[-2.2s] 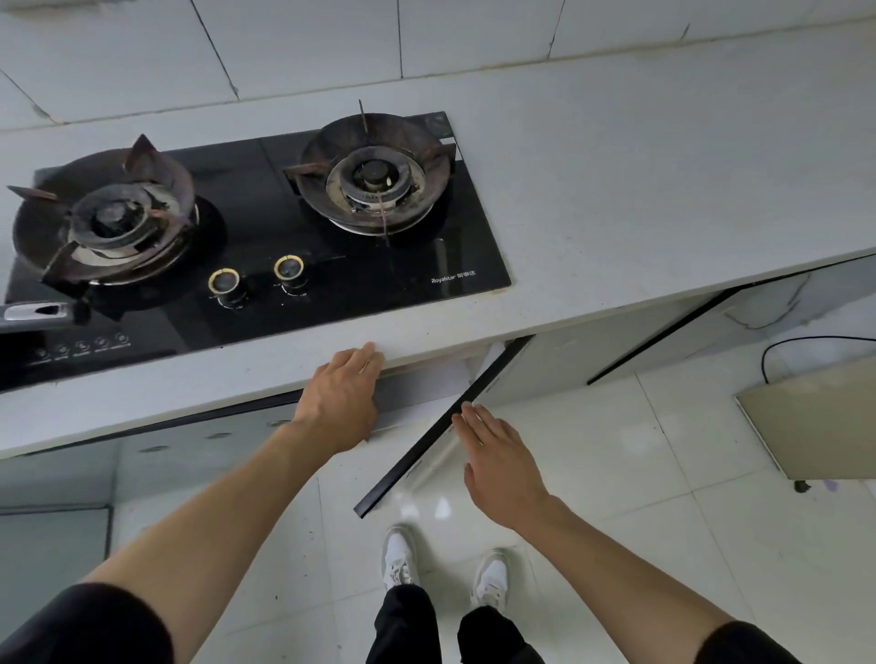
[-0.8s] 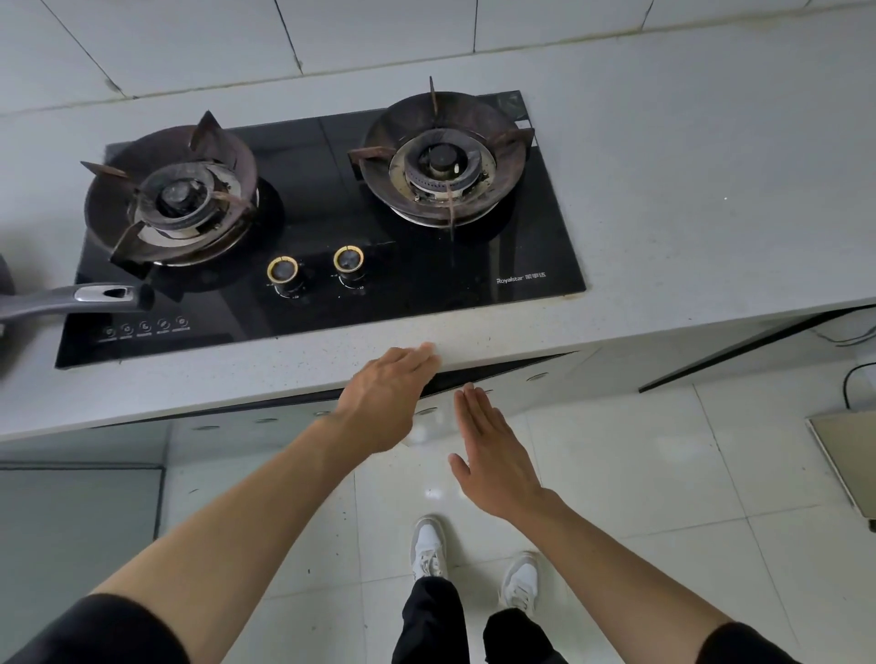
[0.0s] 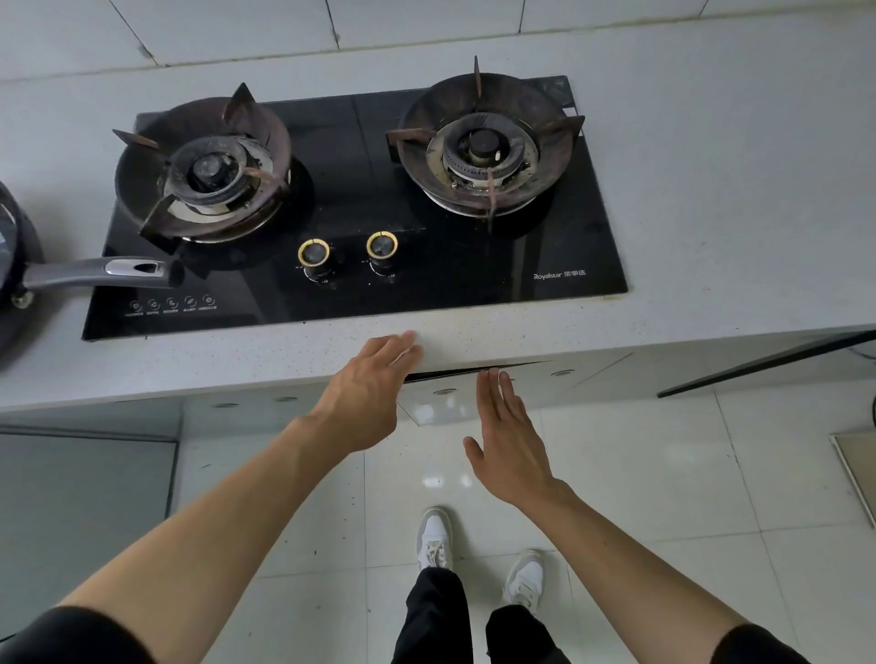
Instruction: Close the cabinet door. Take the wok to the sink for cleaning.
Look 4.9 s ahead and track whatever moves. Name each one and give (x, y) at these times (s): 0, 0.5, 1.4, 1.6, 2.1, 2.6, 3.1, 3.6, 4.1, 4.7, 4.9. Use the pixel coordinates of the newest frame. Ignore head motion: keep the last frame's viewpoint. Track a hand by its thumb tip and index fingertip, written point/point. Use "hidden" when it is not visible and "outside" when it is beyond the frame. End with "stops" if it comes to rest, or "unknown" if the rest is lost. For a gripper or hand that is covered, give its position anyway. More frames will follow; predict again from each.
left hand: (381, 390)/(419, 342) (379, 391)/(419, 342) (430, 291)/(445, 223) (445, 286)/(448, 216) (222, 414)/(182, 317) outside outside outside outside outside outside
right hand: (466, 434)/(488, 373) (463, 429)/(488, 372) (606, 296)/(636, 214) (663, 278)/(681, 185) (489, 307)/(476, 173) outside outside outside outside outside outside

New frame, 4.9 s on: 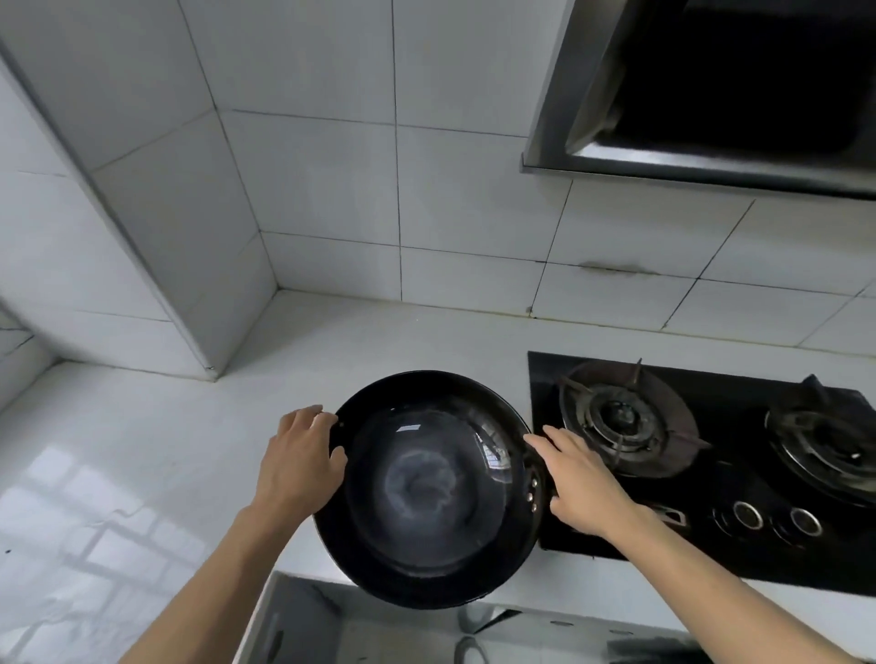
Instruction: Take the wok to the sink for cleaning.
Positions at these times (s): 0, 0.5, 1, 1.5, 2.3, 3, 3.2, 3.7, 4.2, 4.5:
black wok with long handle: (428, 489) (428, 489) (427, 490) (428, 489) (327, 521) outside outside outside outside outside
left hand: (334, 446)/(333, 418) (317, 440)/(325, 414) (291, 441)/(302, 428) (283, 443)/(293, 438) (65, 614)/(78, 596) outside outside unknown
right hand: (557, 484)/(529, 427) (563, 496)/(548, 455) (558, 511)/(547, 484) (556, 506)/(556, 493) (457, 446)/(452, 439) (229, 595)/(215, 598) (138, 633)/(111, 651) outside outside outside

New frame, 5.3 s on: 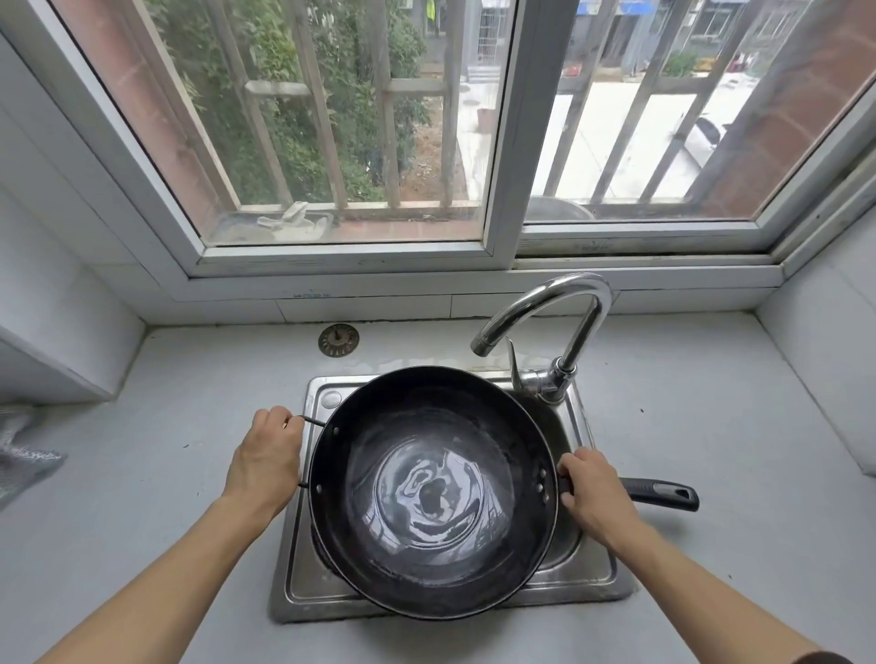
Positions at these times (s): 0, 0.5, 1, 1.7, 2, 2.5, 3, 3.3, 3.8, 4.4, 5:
left hand: (268, 464)/(288, 448) (299, 457)/(297, 441) (348, 444)/(347, 423) (367, 424)/(364, 408) (369, 415)/(364, 401) (368, 421)/(363, 407) (357, 430)/(353, 415) (357, 433)/(351, 416) (356, 433)/(350, 417) (360, 442)/(355, 424) (311, 462)/(325, 425)
right hand: (569, 497)/(564, 484) (562, 485)/(560, 478) (513, 376)/(521, 357) (514, 352)/(513, 365) (508, 354)/(510, 362) (511, 367)/(514, 358) (512, 365)/(511, 356) (514, 367)/(511, 357) (513, 369)/(509, 362) (507, 384)/(512, 358) (593, 505)/(569, 473)

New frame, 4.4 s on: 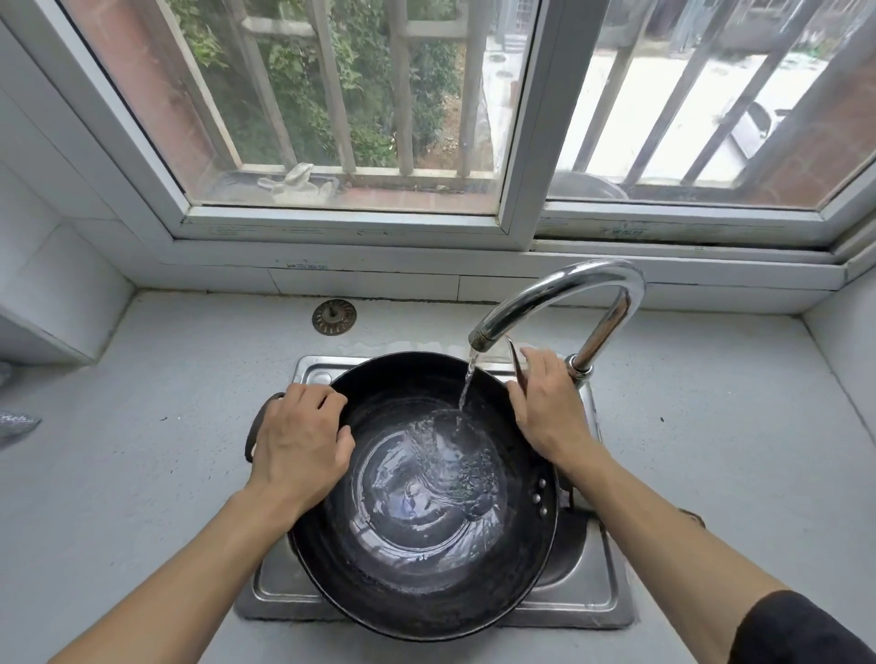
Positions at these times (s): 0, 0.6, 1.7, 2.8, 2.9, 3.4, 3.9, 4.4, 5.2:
black wok with long handle: (422, 496) (418, 494) (420, 492) (425, 496) (424, 496) (420, 495) (373, 484) (414, 507) (471, 525)
left hand: (341, 434)/(338, 414) (285, 452)/(305, 412) (294, 484)/(308, 419) (309, 515)/(327, 409) (306, 512)/(332, 403) (276, 481)/(320, 408) (207, 475)/(246, 415) (237, 510)/(281, 461) (315, 524)/(367, 450)
right hand: (511, 380)/(519, 352) (598, 525)/(573, 486) (577, 516)/(569, 505) (566, 505)/(561, 496) (561, 503)/(559, 494) (571, 489)/(563, 483) (515, 471)/(517, 460) (565, 480)/(566, 468) (662, 496)/(655, 489)

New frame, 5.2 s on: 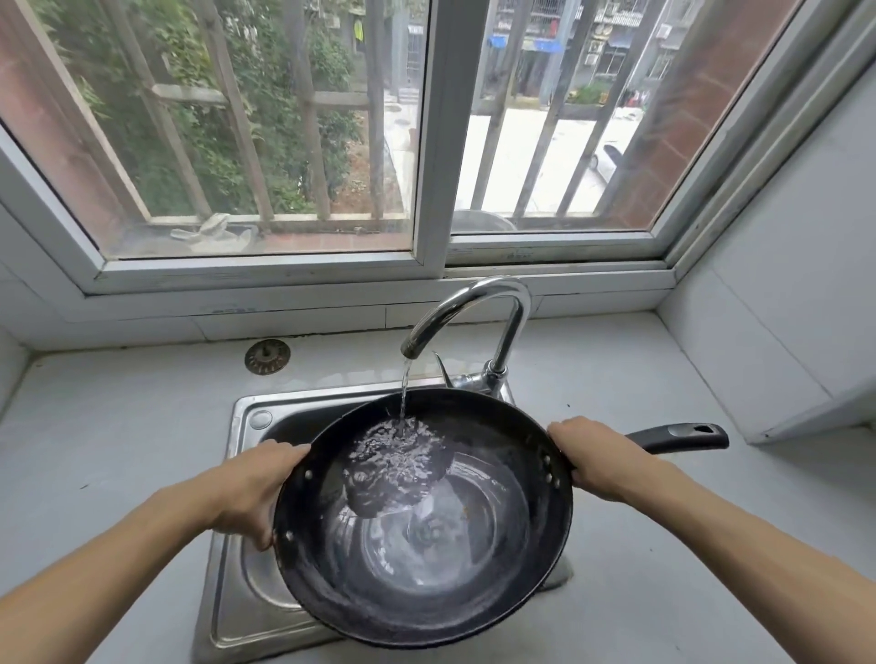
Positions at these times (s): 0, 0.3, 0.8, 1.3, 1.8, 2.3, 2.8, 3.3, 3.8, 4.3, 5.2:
black wok with long handle: (423, 516) (425, 507) (428, 496) (428, 468) (413, 438) (386, 408) (350, 387) (329, 373) (293, 382) (277, 425) (364, 507)
left hand: (277, 547)/(318, 471) (290, 533)/(323, 442) (295, 524)/(320, 428) (304, 493)/(315, 404) (301, 457)/(297, 388) (272, 432)/(261, 356) (226, 407)/(218, 332) (204, 386)/(193, 316) (136, 400)/(155, 306) (81, 436)/(152, 325) (200, 531)/(246, 432)
right hand: (570, 458)/(564, 454) (569, 448)/(564, 444) (572, 447)/(568, 442) (579, 434)/(565, 427) (562, 422)/(544, 407) (532, 410)/(515, 387) (502, 407)/(485, 382) (475, 405)/(464, 383) (449, 421)/(438, 400) (435, 444)/(430, 427) (514, 463)/(505, 445)

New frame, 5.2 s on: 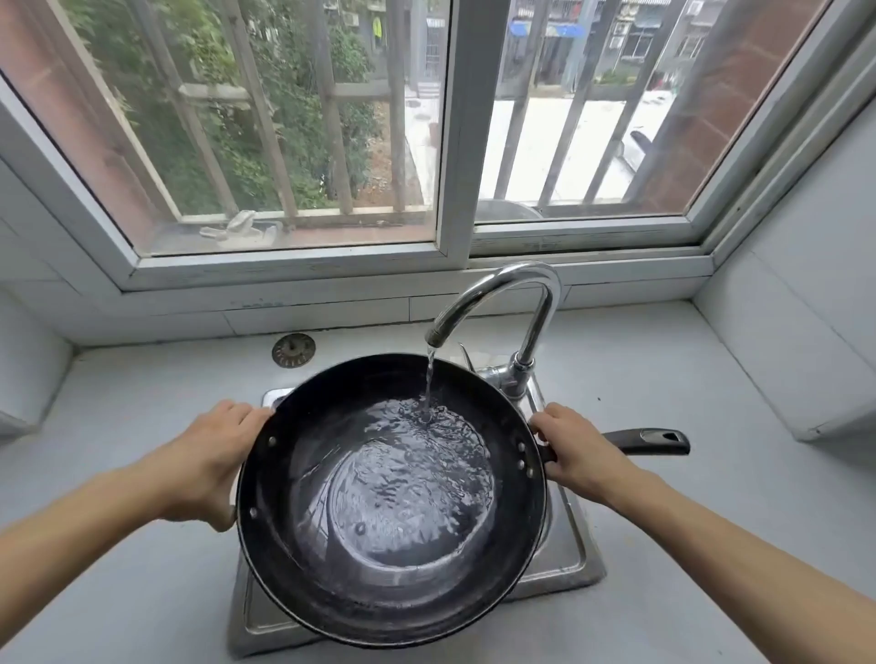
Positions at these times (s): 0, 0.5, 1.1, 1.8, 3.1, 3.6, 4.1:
black wok with long handle: (391, 500) (413, 519) (403, 532) (396, 503) (397, 491) (393, 466) (396, 459)
left hand: (232, 520)/(275, 424) (266, 552)/(291, 464) (234, 565)/(238, 518) (239, 504)/(194, 493) (215, 475)/(213, 461) (225, 474)/(226, 467) (244, 466)/(240, 462)
right hand: (544, 457)/(535, 439) (564, 459)/(551, 443) (545, 463)/(541, 455) (552, 448)/(538, 437) (571, 453)/(565, 441) (556, 459)/(553, 437) (548, 454)/(546, 436)

